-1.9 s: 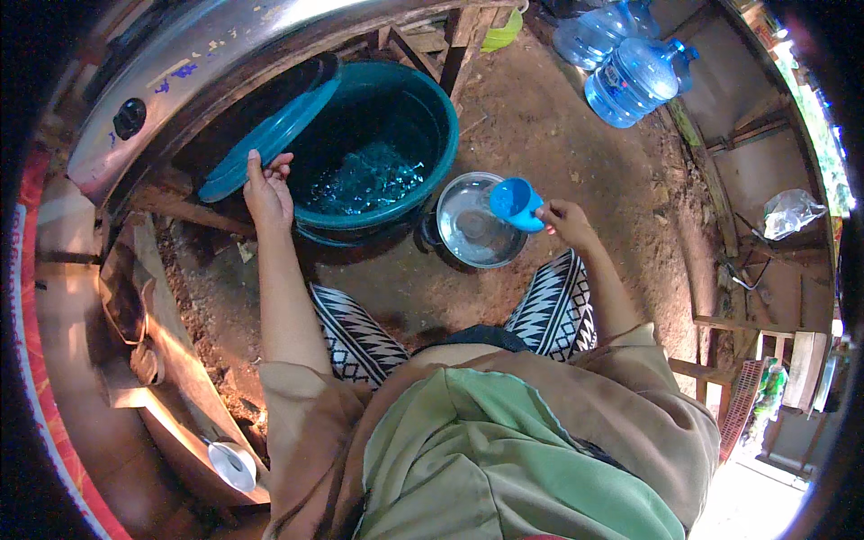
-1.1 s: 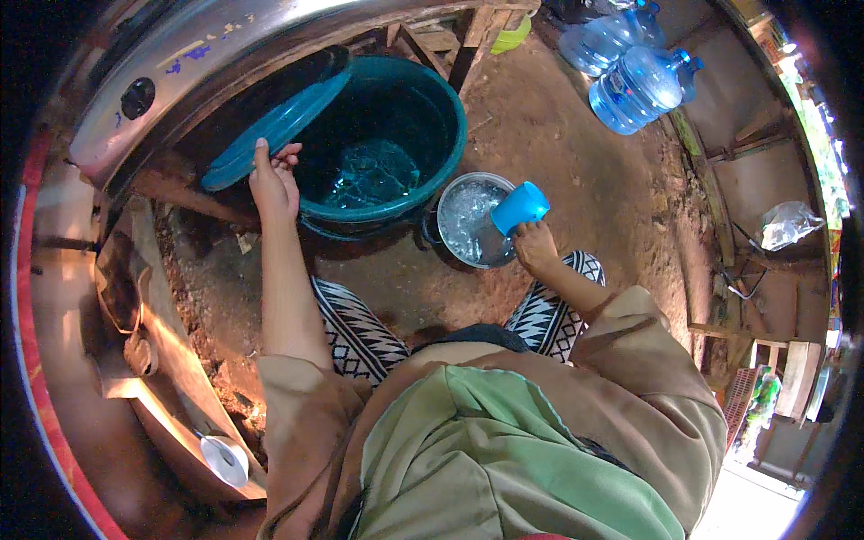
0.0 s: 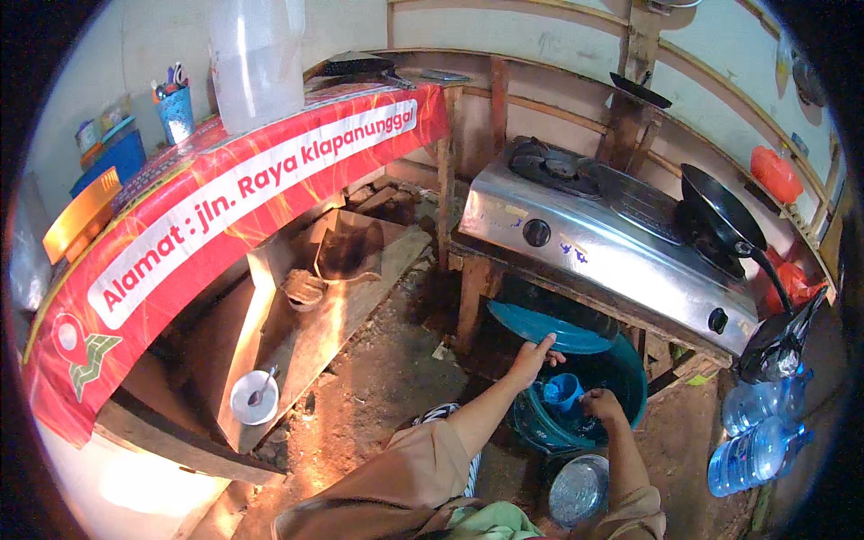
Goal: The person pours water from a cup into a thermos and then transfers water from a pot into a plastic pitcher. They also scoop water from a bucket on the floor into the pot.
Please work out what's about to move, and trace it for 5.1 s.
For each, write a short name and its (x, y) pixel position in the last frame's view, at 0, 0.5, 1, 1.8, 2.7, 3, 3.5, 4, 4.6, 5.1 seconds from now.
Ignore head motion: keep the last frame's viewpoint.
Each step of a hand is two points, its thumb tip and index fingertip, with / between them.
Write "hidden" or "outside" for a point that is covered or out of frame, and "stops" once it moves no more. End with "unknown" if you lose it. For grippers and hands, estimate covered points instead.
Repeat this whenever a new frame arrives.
blue plastic mug: (563, 393) (607, 381) (657, 404) (629, 396) (646, 418) (636, 409) (654, 386) (613, 380) stops
teal bucket lid: (551, 328) (546, 328) (551, 330) (575, 387) (586, 354) (587, 360) (576, 384) stops
left hand: (553, 334)/(559, 342) (549, 333)/(552, 339) (550, 340)/(552, 346) (560, 426)/(558, 443) (543, 351)/(550, 368) (546, 361)/(553, 377) (555, 421)/(556, 440) (566, 431)/(558, 450) (543, 464)/(539, 465) (541, 475)/(530, 476)
right hand: (580, 398)/(582, 403) (626, 392)/(620, 398) (675, 423)/(665, 424) (645, 417)/(637, 416) (630, 434)/(637, 435) (621, 442)/(622, 439) (649, 420)/(653, 417) (615, 422)/(626, 411) (607, 515)/(607, 516) (617, 529)/(618, 532)

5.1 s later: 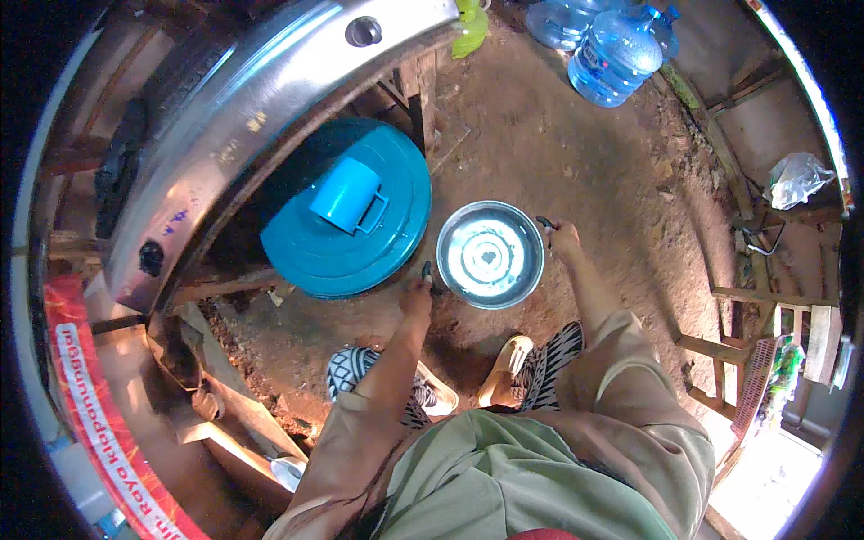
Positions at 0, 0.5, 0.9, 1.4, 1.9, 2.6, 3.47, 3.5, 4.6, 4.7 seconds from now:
steel pot with two black handles: (490, 254) (505, 273) (214, 322) (58, 238) (77, 155) (92, 148) (85, 153) stops
left hand: (428, 276)/(425, 281) (393, 329)/(401, 331) (168, 392)/(186, 379) (73, 314)/(85, 313) (78, 234)/(85, 233) (88, 219)/(93, 216) (74, 230)/(82, 232) (71, 234)/(79, 237) (299, 497)/(303, 491) (300, 501)/(304, 494)
right hand: (547, 230)/(551, 230) (608, 215)/(605, 213) (491, 86)/(484, 98) (147, 62)/(147, 63) (145, 42)/(148, 43) (155, 57)/(159, 59) (153, 63)/(169, 64) (151, 62)/(169, 63) (205, 254)/(216, 249) (211, 255)/(221, 248)

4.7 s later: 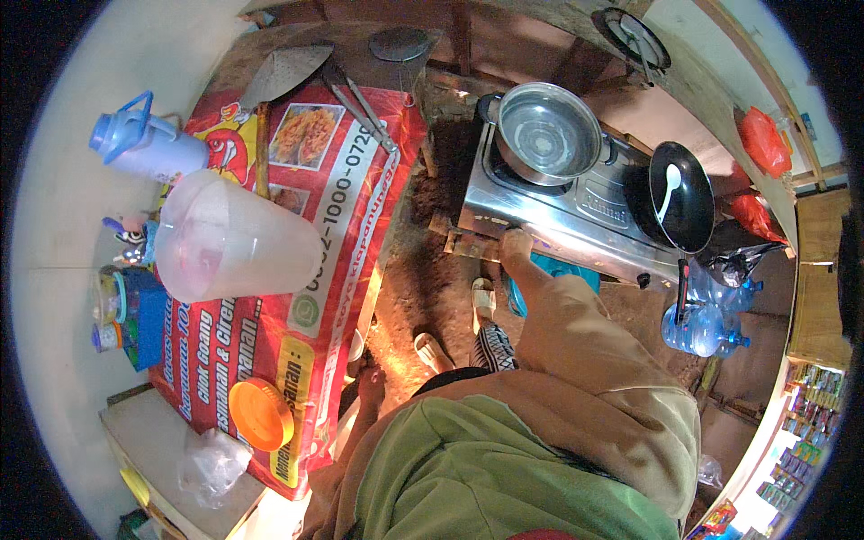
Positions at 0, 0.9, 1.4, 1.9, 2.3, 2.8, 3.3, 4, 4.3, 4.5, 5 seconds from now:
left hand: (379, 372)/(380, 370) (378, 372)/(381, 372) (372, 404)/(375, 410) (391, 394)/(387, 390) (394, 411)/(396, 418) (439, 455)/(437, 454) (391, 435)/(391, 434) (513, 411)/(506, 409) (561, 421)/(554, 419) (586, 422)/(579, 420) (644, 399)/(639, 395)
right hand: (503, 240)/(507, 241) (518, 232)/(522, 231) (520, 297)/(527, 293) (515, 320)/(520, 313) (545, 333)/(547, 326) (558, 357)/(557, 345) (534, 445)/(529, 428) (546, 492)/(539, 494) (577, 506)/(568, 506) (581, 510)/(572, 509) (573, 504)/(566, 503)

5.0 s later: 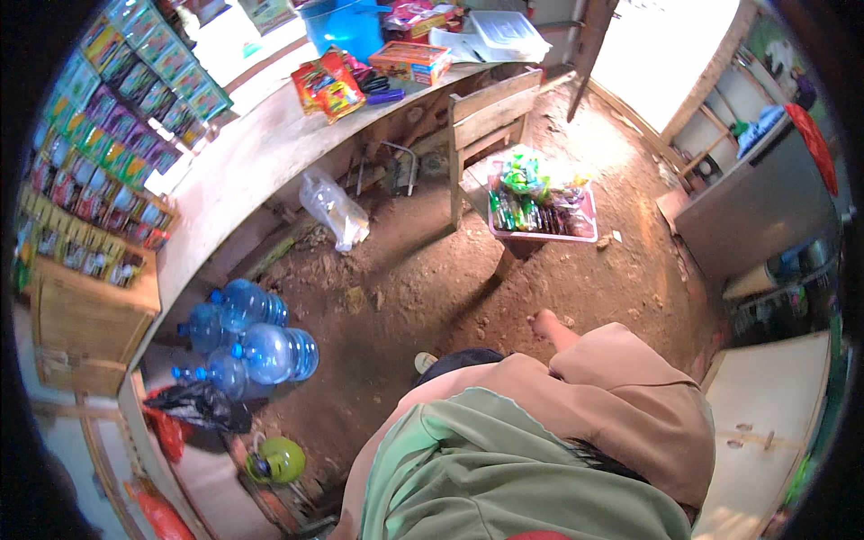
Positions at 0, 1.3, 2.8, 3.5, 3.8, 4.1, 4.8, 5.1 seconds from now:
clear lidded plastic food box: (508, 34) (508, 34) (513, 29) (559, 163) (633, 170) (694, 177) (691, 118) (683, 97)
left hand: (380, 427)/(383, 427) (419, 304)/(417, 308) (415, 338)/(416, 340) (524, 179)/(522, 177) (597, 191)/(592, 182) (666, 190)/(660, 181) (663, 114)/(665, 127) (669, 87)/(666, 97)
right hand: (525, 318)/(532, 327) (530, 240)/(532, 258) (551, 50)/(548, 53) (613, 217)/(610, 209) (674, 230)/(665, 220) (721, 225)/(711, 221) (711, 149)/(712, 150) (688, 116)/(686, 101)

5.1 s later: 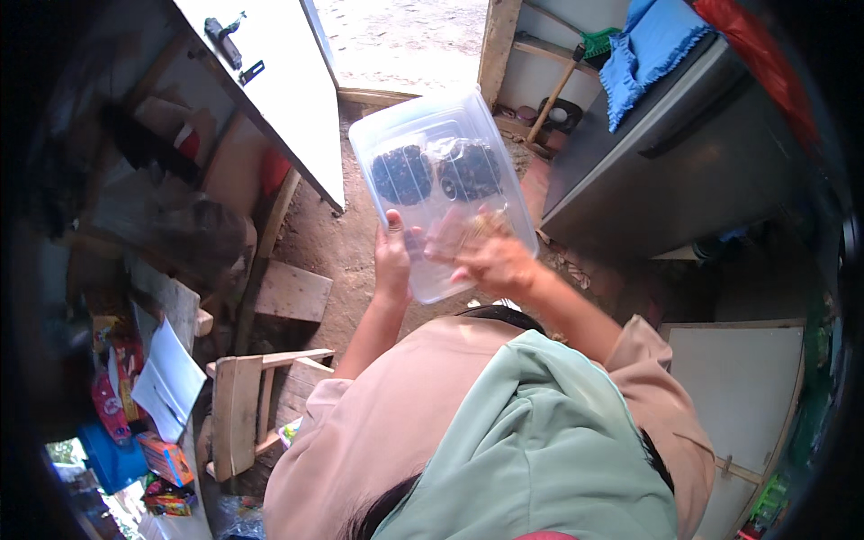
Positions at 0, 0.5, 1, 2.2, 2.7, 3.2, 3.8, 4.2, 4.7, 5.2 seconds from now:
clear lidded plastic food box: (443, 193) (424, 88) (396, 35) outside outside outside outside (251, 9) (242, 12) (217, 23)
left hand: (392, 212)/(405, 215) (386, 87)/(391, 96) (370, 30)/(371, 37) outside outside outside outside outside/(250, 6) (239, 5)/(235, 12) (212, 19)/(209, 28)
right hand: (460, 274)/(443, 234) (453, 47)/(459, 21) outside outside outside outside outside outside (253, 1)/(241, 0) (224, 16)/(214, 18)

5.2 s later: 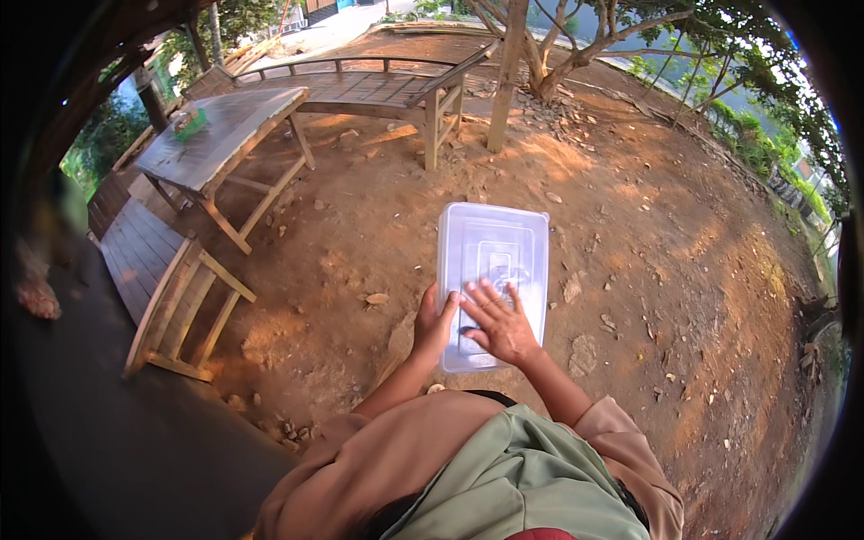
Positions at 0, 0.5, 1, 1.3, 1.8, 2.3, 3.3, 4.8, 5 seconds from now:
clear lidded plastic food box: (493, 286) (417, 198) (359, 155) (324, 141) (288, 123) (249, 124) (233, 136) (194, 155) (184, 157)
left hand: (453, 294)/(442, 283) (389, 210)/(382, 211) (338, 167)/(337, 175) (301, 156)/(307, 160) (266, 131)/(274, 140) (225, 168)/(229, 178) (217, 188)/(220, 192) (184, 172)/(189, 174) (173, 174)/(180, 175)
right hand: (467, 336)/(463, 298) (420, 243)/(405, 213) (384, 158)/(372, 139) (365, 111)/(363, 118) (310, 102)/(307, 113) (262, 112)/(261, 120) (243, 130)/(248, 135) (212, 148)/(218, 151) (227, 169)/(233, 162)

